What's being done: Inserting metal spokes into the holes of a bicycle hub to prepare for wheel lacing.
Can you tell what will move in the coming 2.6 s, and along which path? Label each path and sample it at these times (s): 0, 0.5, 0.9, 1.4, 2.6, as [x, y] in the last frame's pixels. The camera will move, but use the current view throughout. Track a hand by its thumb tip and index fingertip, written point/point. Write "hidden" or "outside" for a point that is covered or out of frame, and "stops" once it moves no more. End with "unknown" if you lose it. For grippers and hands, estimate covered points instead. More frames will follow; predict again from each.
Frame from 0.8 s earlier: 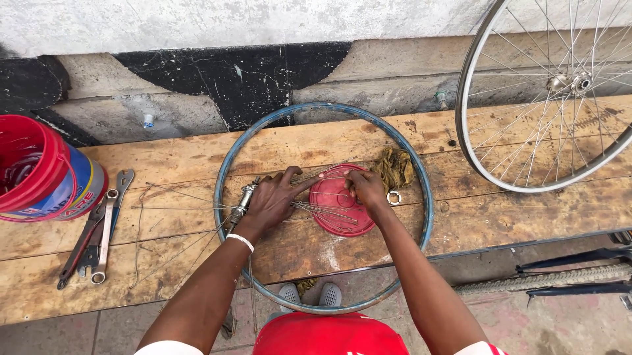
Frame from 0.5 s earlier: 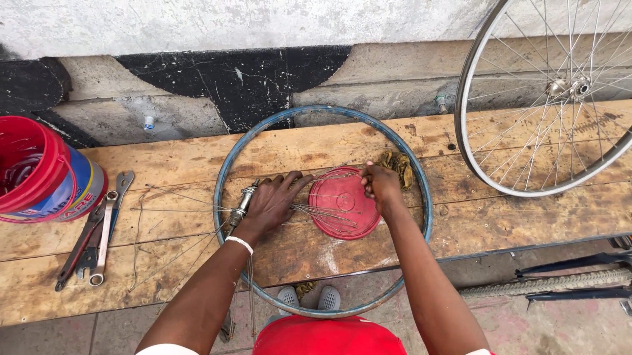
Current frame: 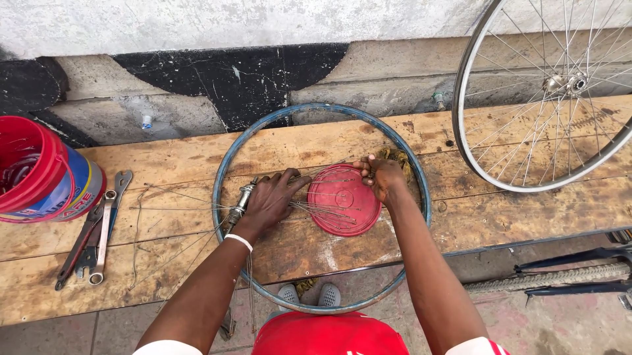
thin metal spoke: [337, 169] [326, 172] stops
right hand: [369, 161]/[361, 159] [346, 166]/[347, 167] [342, 165]/[341, 165] [341, 164]/[340, 164] [342, 165]/[343, 171]

